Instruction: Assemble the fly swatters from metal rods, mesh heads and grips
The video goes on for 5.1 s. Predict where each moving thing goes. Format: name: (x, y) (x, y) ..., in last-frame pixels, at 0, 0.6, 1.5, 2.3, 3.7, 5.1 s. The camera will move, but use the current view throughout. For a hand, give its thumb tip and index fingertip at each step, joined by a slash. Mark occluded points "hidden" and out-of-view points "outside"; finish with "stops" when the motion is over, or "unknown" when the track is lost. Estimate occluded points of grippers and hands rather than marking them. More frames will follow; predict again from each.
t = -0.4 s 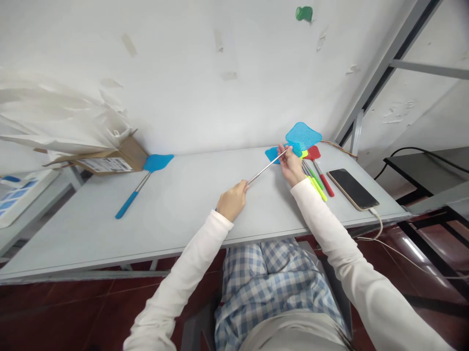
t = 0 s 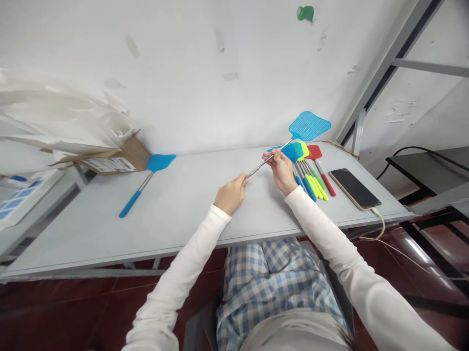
blue telescopic fly swatter: (298, 133) (312, 129) (308, 131) (280, 136) (275, 146) (304, 126)
left hand: (246, 181)/(246, 182) (228, 192)/(229, 195) (208, 190)/(208, 189) (236, 177)/(235, 179) (255, 172)/(250, 175) (239, 182)/(235, 185)
right hand: (274, 146)/(270, 154) (297, 137)/(295, 141) (314, 126)/(308, 128) (279, 138)/(272, 141) (260, 155)/(258, 160) (289, 130)/(282, 144)

